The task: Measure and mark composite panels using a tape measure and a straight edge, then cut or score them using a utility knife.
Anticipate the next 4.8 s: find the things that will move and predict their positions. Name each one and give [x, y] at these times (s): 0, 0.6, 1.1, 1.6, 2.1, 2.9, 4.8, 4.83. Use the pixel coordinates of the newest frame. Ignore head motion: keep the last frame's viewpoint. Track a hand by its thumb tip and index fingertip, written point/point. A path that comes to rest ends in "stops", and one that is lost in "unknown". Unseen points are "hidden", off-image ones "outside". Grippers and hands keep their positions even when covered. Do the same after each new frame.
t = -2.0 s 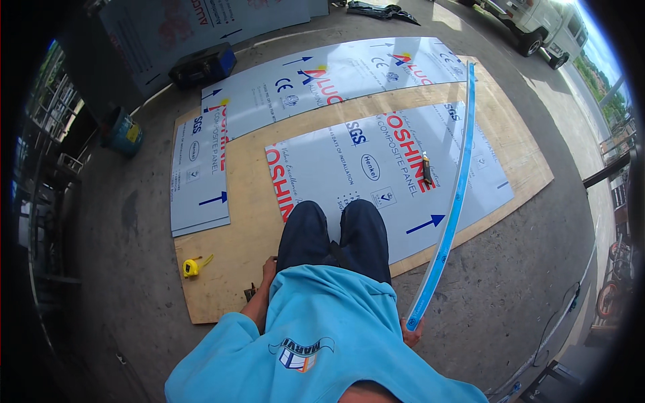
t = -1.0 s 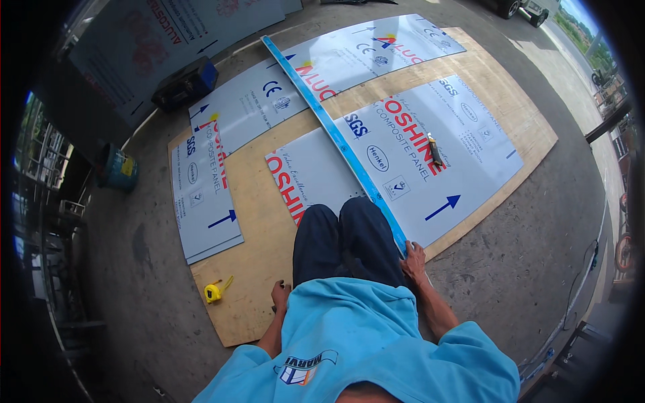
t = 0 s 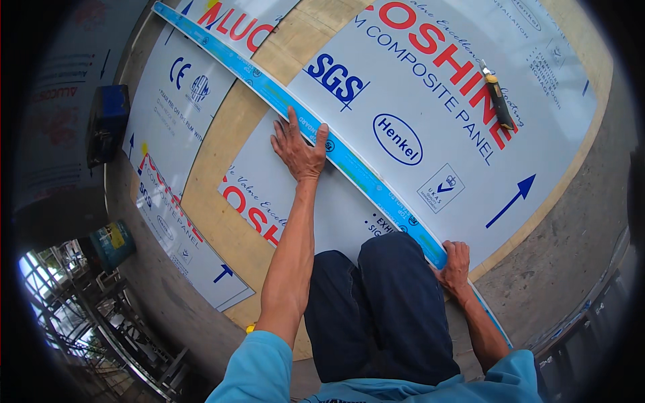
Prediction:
long straight edge with blue film: [338, 153] [339, 159] [340, 158] [338, 160] [362, 180] [363, 181] [336, 155] [333, 153]
left hand: [329, 127]/[289, 109] [325, 128]/[288, 110] [326, 128]/[286, 110] [328, 128]/[283, 112] [320, 119]/[275, 105] [317, 118]/[274, 106] [330, 124]/[285, 109] [329, 125]/[284, 109]
right hand: [433, 264]/[445, 245] [432, 263]/[444, 247] [433, 263]/[443, 246] [431, 264]/[441, 248] [440, 281]/[461, 262] [446, 281]/[463, 268] stops

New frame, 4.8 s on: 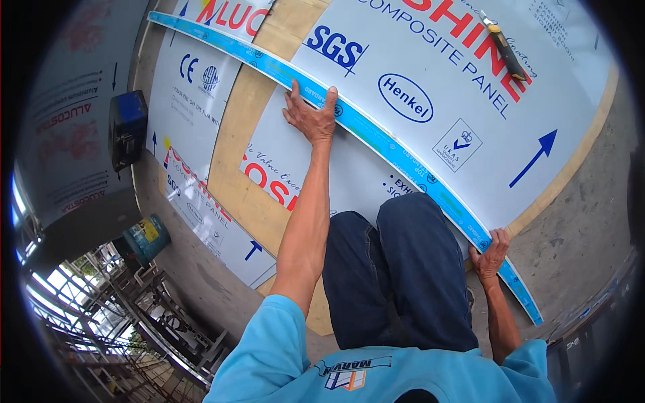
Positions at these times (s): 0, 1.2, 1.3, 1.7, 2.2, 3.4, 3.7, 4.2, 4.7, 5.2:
long straight edge with blue film: [348, 118] [360, 118] [360, 117] [352, 116] [354, 120] [378, 139] [381, 139] [351, 123] [350, 122] [334, 111]
right hand: [476, 245]/[493, 231] [476, 244]/[496, 231] [476, 245]/[496, 231] [476, 244]/[495, 230] [475, 244]/[495, 230] [478, 237]/[489, 227] [477, 236]/[489, 227] [481, 243]/[488, 229] [509, 179]/[505, 178] [363, 119]/[372, 99]

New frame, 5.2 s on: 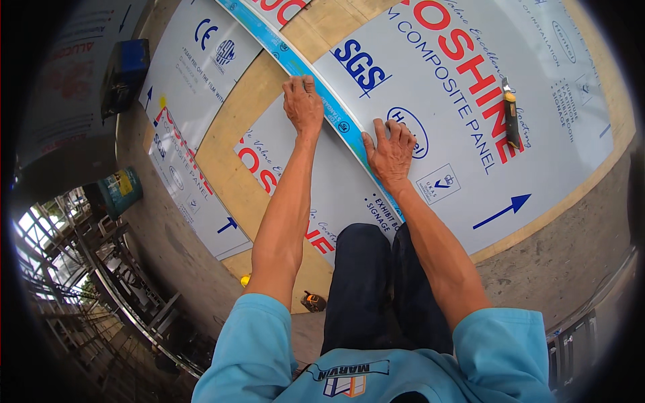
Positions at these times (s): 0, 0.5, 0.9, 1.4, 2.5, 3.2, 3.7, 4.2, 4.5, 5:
long straight edge with blue film: [341, 123] [338, 119] [335, 115] [337, 116] [344, 136] [341, 137] [346, 136] [345, 130] [350, 122] [339, 121]
yellow and black utility knife: [511, 116] [511, 116] [511, 116] [511, 116] [511, 116] [511, 116] [458, 85] [398, 60] [362, 51] [358, 65]
left hand: [320, 75]/[306, 77] [295, 62]/[287, 69] [297, 65]/[280, 61] [294, 61]/[277, 61] [284, 61]/[270, 60] [293, 52]/[272, 58] [294, 53]/[273, 57] [292, 54]/[273, 59] [302, 53]/[282, 56] [300, 55]/[279, 57]
right hand: [365, 137]/[378, 122] [369, 147]/[381, 131] [388, 167]/[402, 151] [388, 169]/[400, 153] [378, 161]/[392, 148] [484, 133]/[514, 126] [498, 106]/[498, 114] [427, 33]/[439, 42] [359, 39]/[375, 43] [355, 54]/[369, 61]

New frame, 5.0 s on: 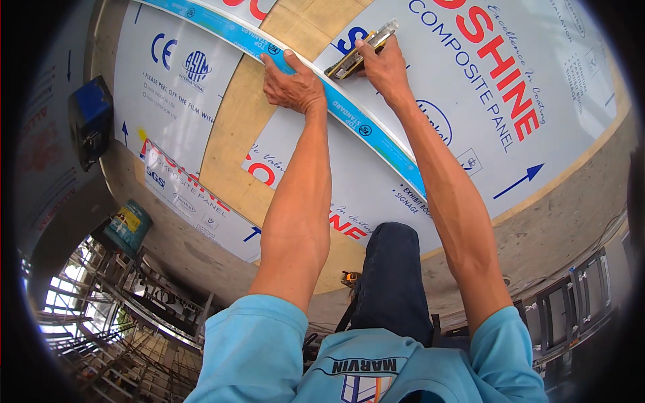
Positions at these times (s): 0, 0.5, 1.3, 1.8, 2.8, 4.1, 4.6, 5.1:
long straight edge with blue film: [353, 119] [356, 121] [341, 102] [337, 101] [348, 115] [345, 122] [349, 107] [334, 102]
yellow and black utility knife: [363, 51] [437, 96] [340, 80] [337, 81] [374, 112] [498, 261] [343, 72] [334, 80]
left hand: [291, 52]/[264, 57] [282, 58]/[265, 57] [286, 61]/[266, 56] [285, 60]/[266, 59] [280, 61]/[260, 57] [269, 57]/[250, 54] [287, 60]/[266, 55] [285, 61]/[263, 57]
right hand: [359, 41]/[373, 44] [431, 80]/[423, 83] [347, 97]/[354, 87] [350, 103]/[352, 82] [384, 138]/[391, 119] [494, 266]/[501, 257] [353, 96]/[360, 73] [350, 107]/[353, 79]

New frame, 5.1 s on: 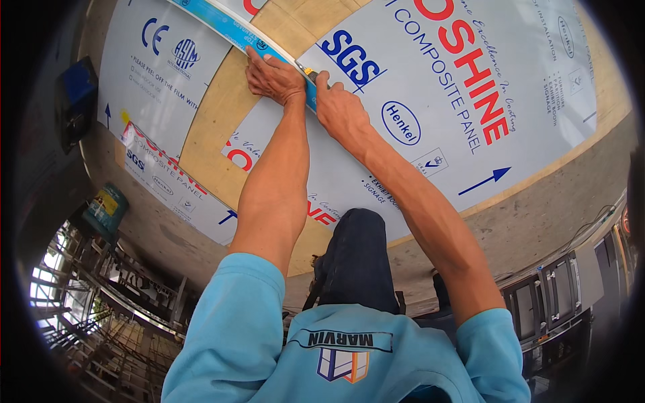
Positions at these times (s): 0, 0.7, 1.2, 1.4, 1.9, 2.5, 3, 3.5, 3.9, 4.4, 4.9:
long straight edge with blue film: [311, 96] [312, 111] [320, 101] [312, 98] [325, 117] [320, 116] [338, 115] [398, 166] [407, 196] [476, 155] [455, 198]
yellow and black utility knife: [313, 77] [462, 254] [346, 91] [310, 81] [408, 175] [475, 261] [471, 246] stops
left hand: [269, 54]/[249, 48] [250, 47]/[235, 42] [264, 52]/[245, 46] [265, 55]/[245, 48] [257, 51]/[240, 48] [255, 50]/[239, 47] [262, 49]/[244, 43] [288, 43]/[263, 32] [322, 215]/[309, 208] [340, 235]/[332, 227] [349, 225]/[343, 217]
right hand: [326, 102]/[331, 76] [450, 259]/[455, 247] [348, 107]/[353, 82] [323, 96]/[330, 73] [396, 184]/[400, 164] [466, 269]/[476, 260] [434, 214]/[459, 193] [457, 227]/[464, 218] [450, 223]/[459, 213] [494, 191]/[511, 188] [453, 202]/[437, 195]

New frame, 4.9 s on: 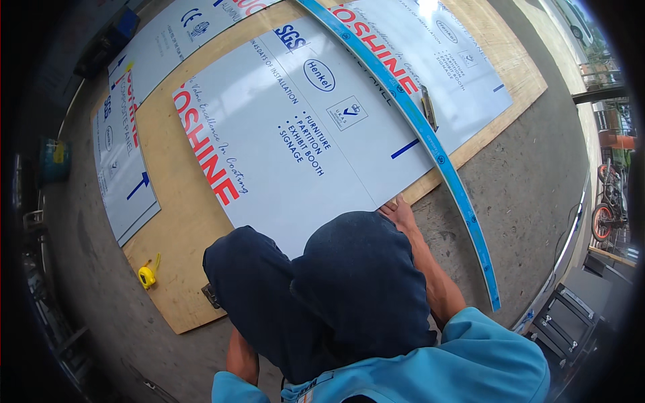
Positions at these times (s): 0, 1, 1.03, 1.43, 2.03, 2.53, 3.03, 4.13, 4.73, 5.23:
yellow and black utility knife: [428, 108] [428, 108] [428, 108] [428, 108] [428, 108] [428, 108] [428, 108] [328, 132] [384, 190] [384, 190]
large printed composite panel: [353, 96] [353, 86] [339, 90] [368, 80] stops
narrow printed composite panel piece: hidden hidden hidden [251, 140] [251, 147] [265, 150] [267, 148] [266, 140] [243, 149] [215, 170]
left hand: [271, 252]/[265, 247] [253, 199]/[251, 195] [245, 202]/[244, 199] [259, 205]/[263, 204] [245, 210]/[248, 204] [268, 201]/[269, 174] [246, 215]/[247, 214] [244, 215]/[245, 216] [205, 217]/[212, 223] [210, 258]/[221, 263]
right hand: [399, 190]/[380, 198] [388, 191]/[392, 188] [376, 182]/[382, 176] [348, 166]/[359, 142] [341, 173]/[351, 153] [384, 182]/[395, 167] [438, 127]/[445, 119] [341, 145]/[345, 133] [398, 213]/[420, 195] [402, 256]/[406, 236]

